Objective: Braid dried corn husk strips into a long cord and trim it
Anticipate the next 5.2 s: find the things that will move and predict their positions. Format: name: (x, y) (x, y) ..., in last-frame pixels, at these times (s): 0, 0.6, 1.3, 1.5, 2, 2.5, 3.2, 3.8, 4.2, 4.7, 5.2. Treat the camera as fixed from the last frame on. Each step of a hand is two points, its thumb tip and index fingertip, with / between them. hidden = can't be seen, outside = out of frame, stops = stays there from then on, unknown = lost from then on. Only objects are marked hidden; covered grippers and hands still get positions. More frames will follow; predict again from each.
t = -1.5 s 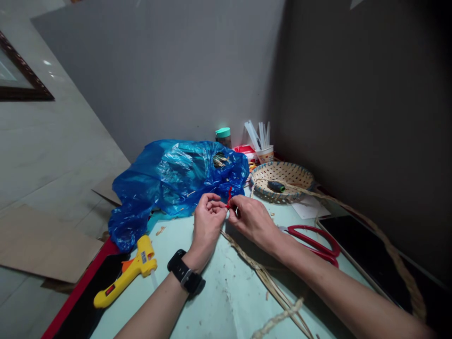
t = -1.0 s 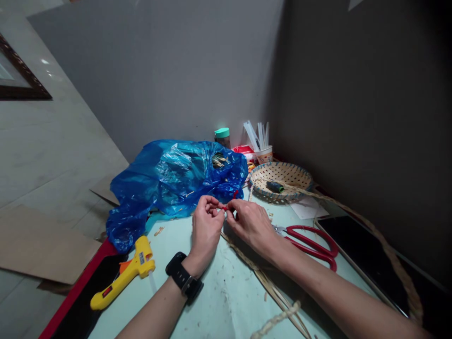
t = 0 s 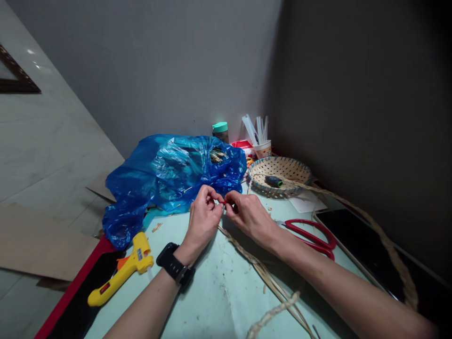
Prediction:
red twist tie: (224, 202) (223, 203) (225, 215) (225, 212) (224, 213) (227, 211) (225, 208) (222, 214) (224, 211) stops
left hand: (221, 204)/(218, 199) (224, 203)/(215, 199) (224, 209)/(217, 204) (226, 206)/(219, 203) (225, 207)/(219, 202) (226, 205)/(215, 203) (227, 206)/(216, 203) (226, 203)/(212, 201) (225, 204)/(213, 202) (230, 209)/(220, 202) (224, 205)/(212, 202)

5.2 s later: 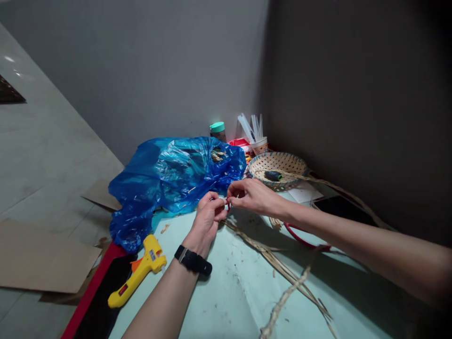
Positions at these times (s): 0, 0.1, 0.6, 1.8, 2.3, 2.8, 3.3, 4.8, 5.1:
red twist tie: (229, 204) (230, 205) (229, 201) (242, 194) (247, 201) (249, 200) hidden (246, 197) (247, 202)
short corn husk braid with loose ends: (266, 250) (266, 250) (266, 250) (266, 250) (266, 250) (266, 250) (266, 250) (265, 257) (258, 260)
left hand: (230, 201)/(218, 200) (232, 202)/(220, 199) (231, 199)/(219, 196) (241, 203)/(244, 203) (235, 202)/(242, 210) (235, 207)/(243, 212) (248, 211)/(254, 211) (236, 227)/(221, 249) (241, 237)/(237, 243)
right hand: (232, 199)/(231, 202) (234, 198)/(234, 202) (233, 198)/(231, 203) (244, 194)/(241, 198) (249, 201)/(245, 206) (256, 204)/(250, 214) (256, 203)/(254, 218) (262, 202)/(267, 209) (263, 210)/(268, 217)

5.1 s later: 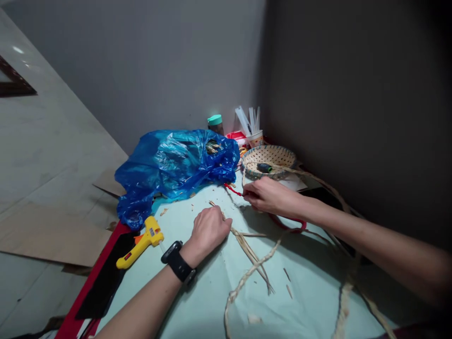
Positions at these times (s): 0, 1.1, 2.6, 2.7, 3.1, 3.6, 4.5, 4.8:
red twist tie: (234, 190) (237, 188) (225, 185) (223, 185) (220, 186) (227, 188) (226, 190) (226, 191)
short corn husk braid with loose ends: (240, 238) (235, 211) (218, 206) (217, 206) (210, 198) (219, 198) stops
left hand: (228, 220)/(224, 225) (231, 194)/(238, 192) (228, 188)/(224, 192) (228, 189)/(224, 193) (222, 188)/(221, 192) (229, 190)/(229, 189) (224, 184)/(223, 190) (227, 185)/(227, 188)
right hand: (247, 197)/(252, 204) (246, 192)/(250, 199) (234, 200)/(235, 204) (230, 199)/(231, 203) (221, 181)/(222, 184) (235, 198)/(240, 205) (223, 196)/(222, 201) (235, 196)/(232, 200)

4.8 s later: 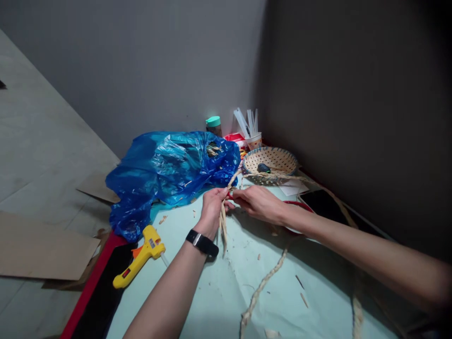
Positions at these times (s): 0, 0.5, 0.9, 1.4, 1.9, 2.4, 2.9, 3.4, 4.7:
left hand: (230, 189)/(231, 192) (232, 199)/(231, 190) (237, 203)/(228, 192) (238, 210)/(230, 202) (235, 209)/(232, 207) (233, 207)/(232, 205) (230, 204)/(232, 203) (234, 204)/(232, 203) (234, 203)/(230, 209)
right hand: (239, 201)/(236, 204) (237, 195)/(237, 200) (230, 205)/(230, 212) (234, 211)/(233, 215) (237, 210)/(233, 214) (237, 208)/(236, 212) (236, 208)/(235, 213) (238, 203)/(232, 206) (233, 210)/(232, 212)

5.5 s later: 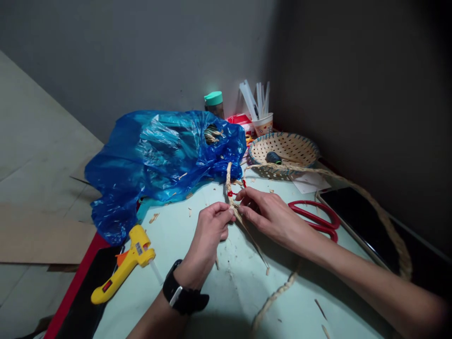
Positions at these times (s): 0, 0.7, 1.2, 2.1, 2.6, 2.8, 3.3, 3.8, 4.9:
red twist tie: (235, 193) (232, 187) (232, 187) (226, 191) (226, 191) (227, 196) (232, 199) (233, 195) (236, 194)
short corn husk braid with loose ends: (233, 207) (239, 200) (235, 203) (231, 211) (230, 213) (232, 214) (235, 214) (236, 216) (241, 208)
left hand: (238, 208)/(235, 214) (252, 226)/(248, 214) (235, 201)/(239, 205) (232, 201)/(231, 204) (232, 203)/(230, 211) (234, 204)/(234, 211) (238, 208)/(237, 211) (239, 206)/(237, 212) (245, 191)/(242, 202)
right hand: (243, 206)/(238, 208) (232, 201)/(236, 201) (234, 201)/(232, 207) (223, 185)/(233, 191) (225, 189)/(225, 188) (225, 188)/(226, 188) (236, 200)/(229, 196) (241, 204)/(243, 212) (248, 203)/(250, 213)

